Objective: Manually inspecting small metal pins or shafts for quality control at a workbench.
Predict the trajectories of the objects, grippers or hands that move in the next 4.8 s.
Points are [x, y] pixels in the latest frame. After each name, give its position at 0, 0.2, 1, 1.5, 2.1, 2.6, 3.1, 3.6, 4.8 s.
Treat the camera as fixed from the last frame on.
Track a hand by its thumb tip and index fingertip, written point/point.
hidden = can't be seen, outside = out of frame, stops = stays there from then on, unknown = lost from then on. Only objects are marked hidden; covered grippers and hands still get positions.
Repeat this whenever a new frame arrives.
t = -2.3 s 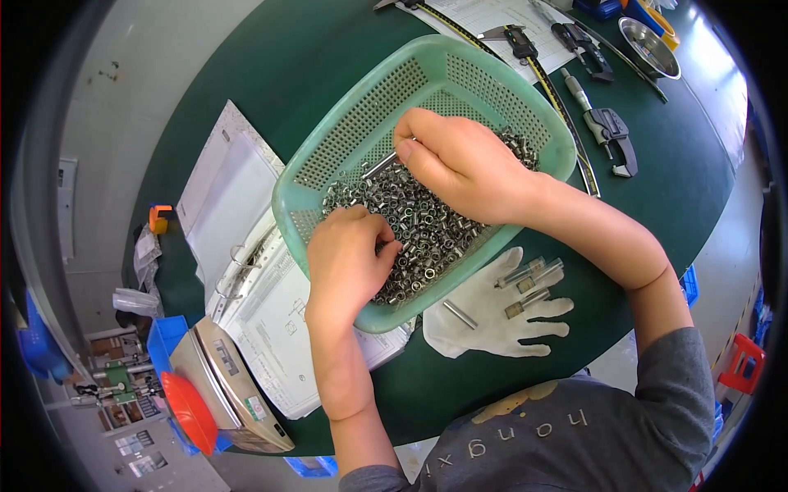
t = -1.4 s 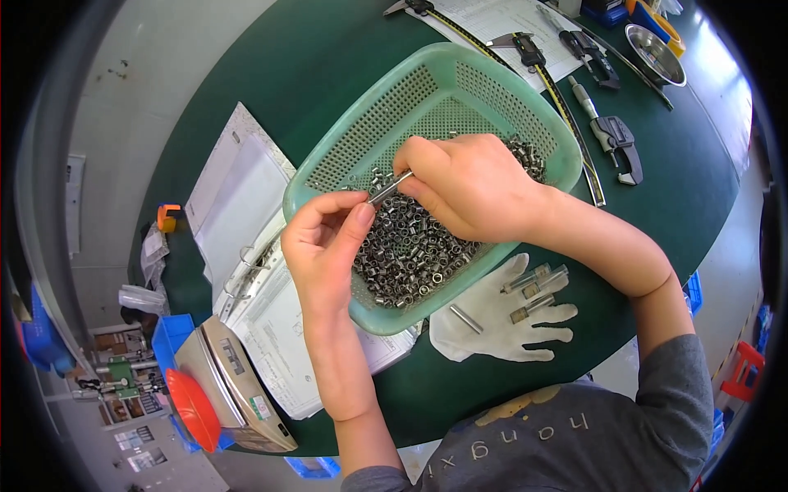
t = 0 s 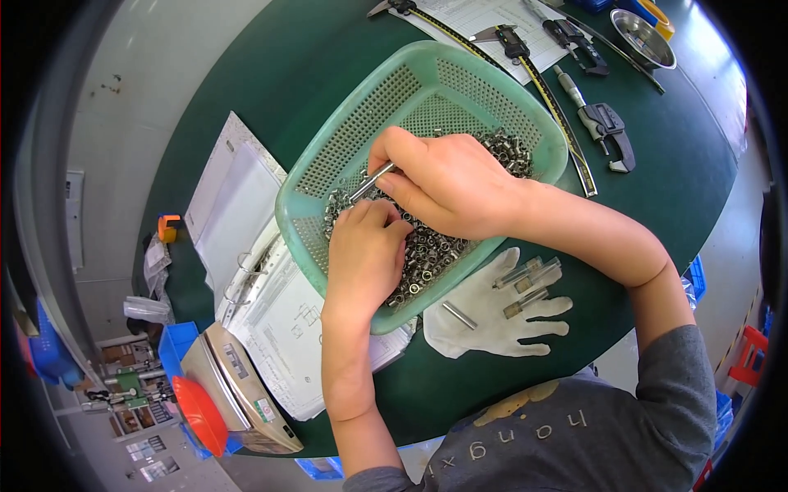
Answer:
steel pin gauge: [372, 181] [372, 180] [376, 197] [378, 199] [382, 183] [384, 191] [379, 203] [392, 148] [397, 191]
left hand: [401, 239]/[406, 232] [400, 239]/[405, 232] [349, 224]/[340, 202] [365, 217]/[352, 194] [417, 257]/[421, 245] [364, 226]/[356, 204] [372, 221]/[356, 198] [325, 216]/[319, 214] [407, 265]/[404, 258]
right hand: [388, 185]/[389, 165] [386, 183]/[385, 162] [398, 195]/[389, 179] [393, 201]/[386, 180] [392, 190]/[390, 168] [397, 193]/[390, 173] [387, 210]/[385, 186] [398, 163]/[389, 145] [392, 181]/[406, 170]

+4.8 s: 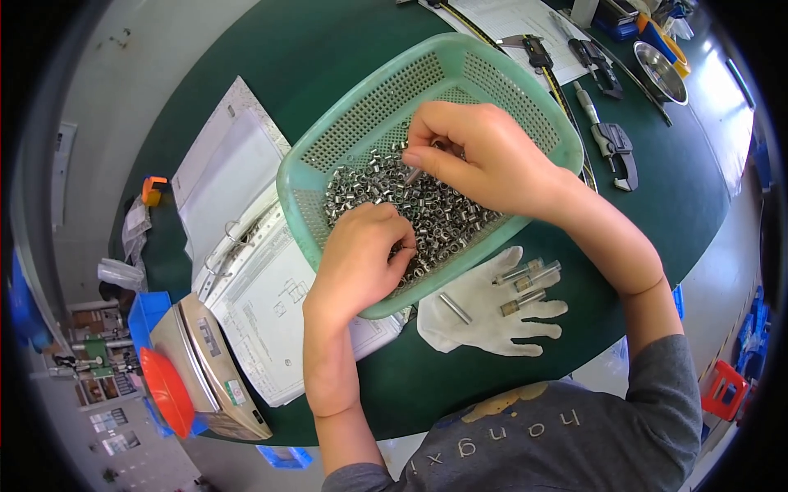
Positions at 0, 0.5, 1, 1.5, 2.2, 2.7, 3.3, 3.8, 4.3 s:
steel pin gauge: [417, 171] [401, 187] [387, 192] [392, 195] [398, 168] [394, 184] [389, 188] [400, 193] [405, 166]
small metal bushing: hidden hidden hidden hidden hidden [360, 190] [366, 196] [385, 200] hidden
left hand: [408, 252]/[406, 244] [368, 205]/[353, 174] [371, 212]/[350, 159] [383, 207]/[359, 160] [404, 236]/[403, 230] [353, 192]/[351, 182] [364, 199]/[358, 179] [376, 206]/[374, 191] [372, 226]/[374, 205]
right hand: [415, 160]/[429, 153] [420, 186]/[414, 173] [415, 184]/[405, 172] [406, 199]/[396, 185] [417, 172]/[408, 157] [415, 190]/[404, 174] [413, 191]/[405, 176] [418, 196]/[404, 182] [422, 172]/[412, 152]

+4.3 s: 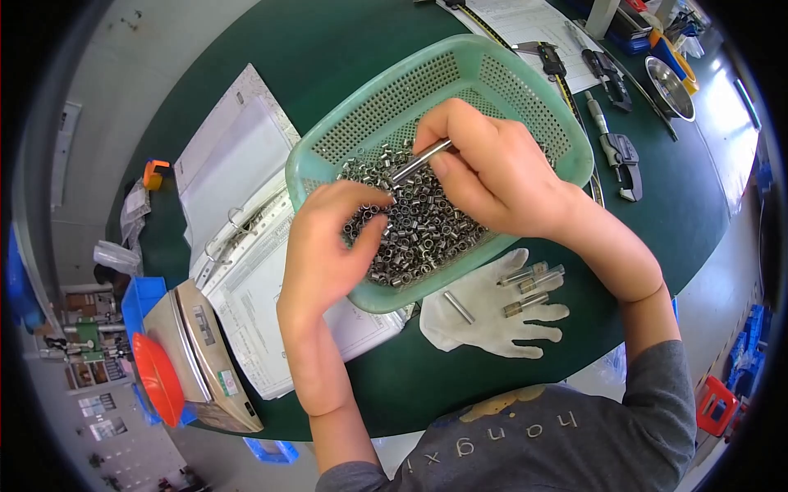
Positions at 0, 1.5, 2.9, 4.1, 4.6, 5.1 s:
steel pin gauge: [420, 161] [412, 167] [414, 177] [412, 178] [392, 192] [395, 201]
left hand: [381, 221]/[384, 200] [386, 224]/[375, 215] [379, 228]/[369, 228] [391, 211]/[379, 187] [367, 213]/[359, 194] [385, 212]/[371, 200]
right hand: [436, 169]/[429, 148] [430, 173]/[422, 151] [429, 185]/[421, 162] [424, 184]/[419, 163] [400, 201]/[399, 175] [406, 212]/[399, 182]

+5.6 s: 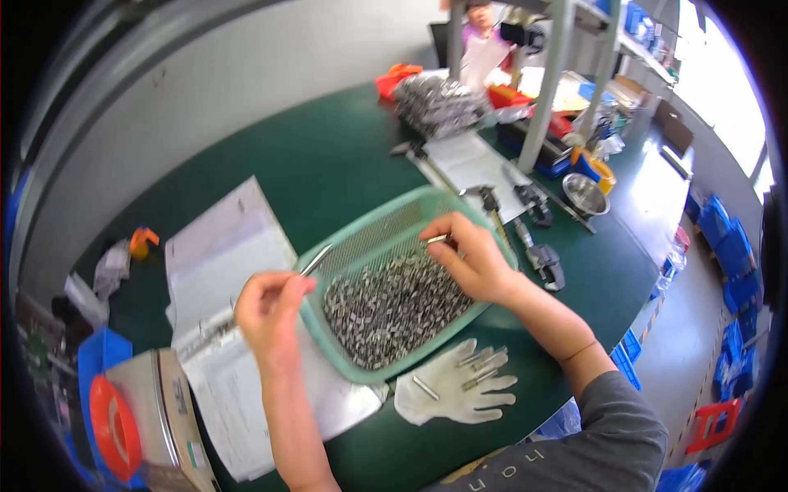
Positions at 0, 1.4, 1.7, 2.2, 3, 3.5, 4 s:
steel pin gauge: [437, 239] [523, 317] [461, 382] [451, 382] [436, 382] stops
steel pin gauge: [425, 387] [425, 387] [425, 387] [413, 359] [383, 280] [374, 270] [382, 276]
left hand: [301, 283]/[296, 281] [319, 311]/[315, 306] [339, 315]/[336, 312] [361, 312]/[354, 313] [358, 341]/[363, 340] [371, 294]/[360, 280] [374, 294]/[365, 276]
right hand: [428, 251]/[425, 235] [522, 326]/[523, 319] [474, 384]/[470, 374] [428, 394]/[433, 389] [400, 279]/[369, 273] [386, 274]/[378, 267] [389, 280]/[384, 274]

